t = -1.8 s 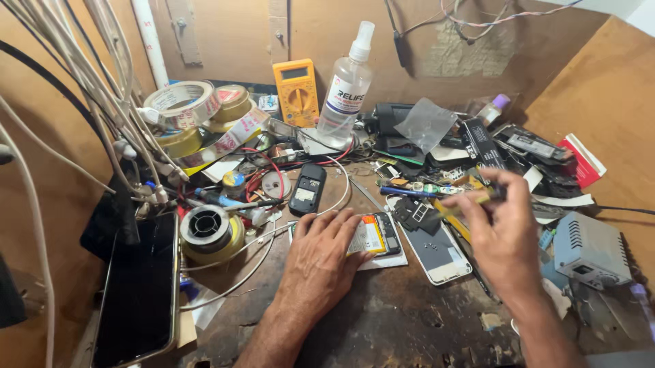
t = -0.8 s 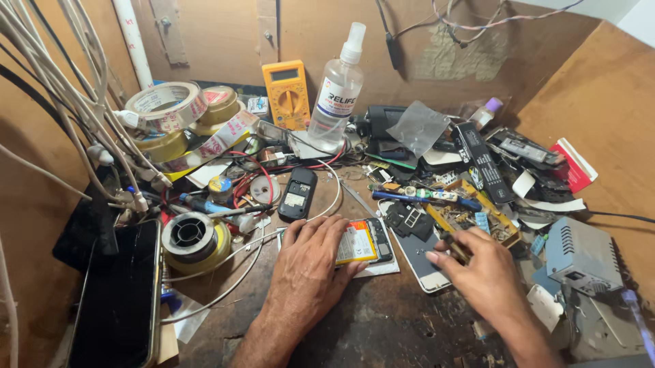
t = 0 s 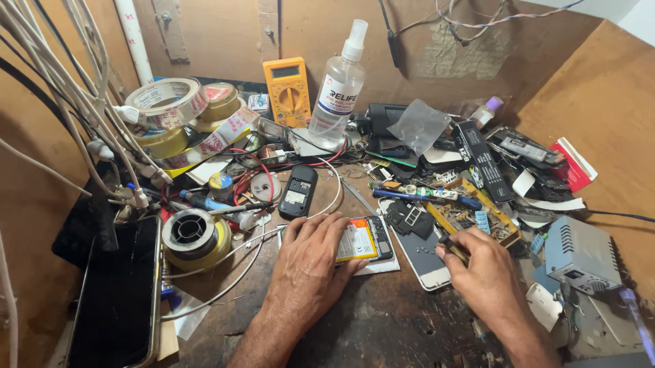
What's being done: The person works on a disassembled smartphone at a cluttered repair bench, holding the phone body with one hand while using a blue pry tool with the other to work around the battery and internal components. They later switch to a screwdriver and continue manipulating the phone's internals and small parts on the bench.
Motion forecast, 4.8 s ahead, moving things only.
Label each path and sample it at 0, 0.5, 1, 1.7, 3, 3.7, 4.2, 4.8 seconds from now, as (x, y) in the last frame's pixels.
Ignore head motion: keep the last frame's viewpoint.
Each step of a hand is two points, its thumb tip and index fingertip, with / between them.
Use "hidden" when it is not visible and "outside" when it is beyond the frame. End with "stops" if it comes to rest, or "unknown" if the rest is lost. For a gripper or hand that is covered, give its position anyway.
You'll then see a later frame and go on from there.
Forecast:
small screwdriver with yellow-green handle and black cap: (457, 251) (451, 250) (434, 245) (405, 249) (435, 253) (415, 251) (412, 233) (419, 233)
right hand: (440, 250)/(453, 245) (441, 252)/(452, 247) (426, 249)/(432, 244) (404, 258)/(407, 243) (417, 254)/(429, 243) (416, 260)/(425, 252) (396, 232)/(404, 231) (399, 232)/(408, 228)

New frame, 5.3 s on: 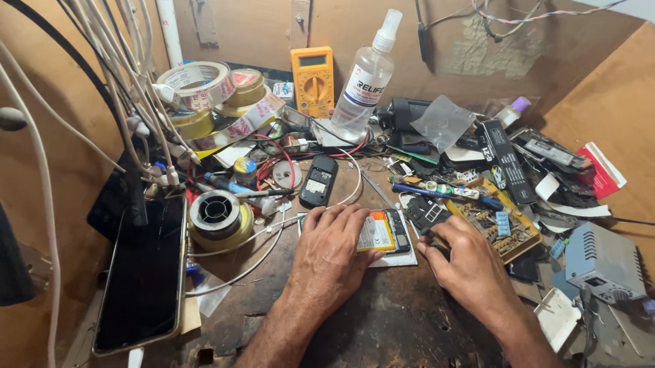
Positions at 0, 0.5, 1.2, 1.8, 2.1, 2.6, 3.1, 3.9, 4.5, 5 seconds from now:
small screwdriver with yellow-green handle and black cap: (438, 243) (431, 243) (425, 232) (412, 229) (410, 229) (435, 225) (429, 231) stops
right hand: (422, 247)/(430, 237) (424, 249)/(431, 241) (420, 237)/(427, 225) (413, 240)/(419, 226) (414, 240)/(420, 227) (422, 226)/(429, 219) (411, 232)/(421, 224) (409, 235)/(425, 228) (411, 230)/(423, 228) (404, 231)/(419, 226)

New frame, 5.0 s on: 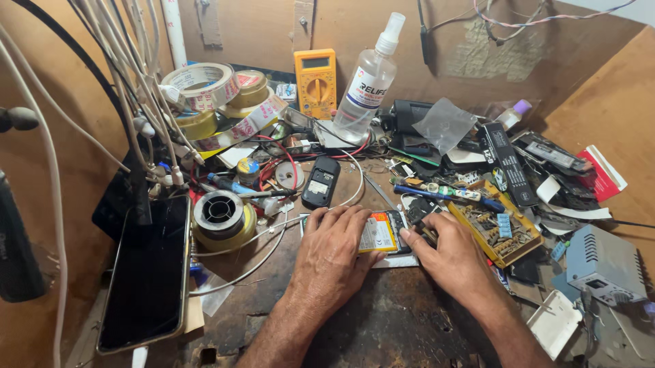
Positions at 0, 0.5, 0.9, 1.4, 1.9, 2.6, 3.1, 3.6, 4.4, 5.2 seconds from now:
small screwdriver with yellow-green handle and black cap: (428, 234) (435, 235) (431, 234) (430, 235) (465, 215) (438, 242) (422, 240) (423, 239) (374, 212) (391, 217)
white charging cable: (360, 183) (360, 183) (360, 183) (360, 183) (360, 183) (356, 187) (356, 187) (356, 187) (355, 184) (345, 159)
left hand: (379, 259)/(365, 210) (380, 258)/(366, 210) (379, 258)/(365, 210) (377, 259)/(366, 213) (376, 265)/(367, 217) (371, 265)/(358, 218) (374, 264)/(362, 214) (309, 234)/(315, 218) (285, 234)/(297, 218) (286, 181)/(290, 170)
right hand: (405, 233)/(420, 228) (417, 231)/(430, 229) (412, 234)/(423, 225) (409, 237)/(422, 234) (454, 218)/(445, 212) (420, 242)/(427, 234) (410, 244)/(419, 237) (415, 241)/(423, 235) (368, 215)/(369, 205) (376, 217)/(382, 214)

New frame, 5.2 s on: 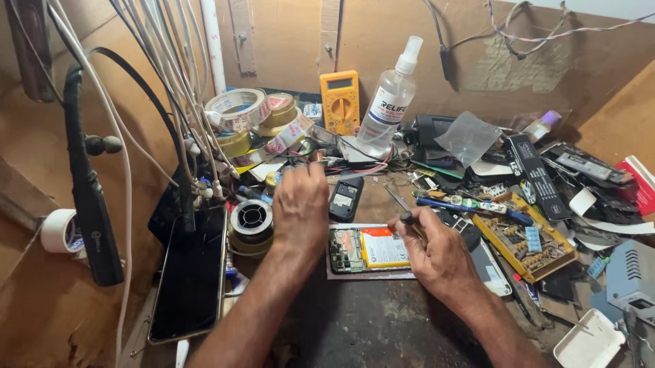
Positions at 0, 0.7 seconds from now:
small screwdriver with yellow-green handle and black cap: (414, 228) (442, 228)
white charging cable: (368, 172) (364, 184)
right hand: (399, 228)/(405, 226) (426, 229)/(431, 229)

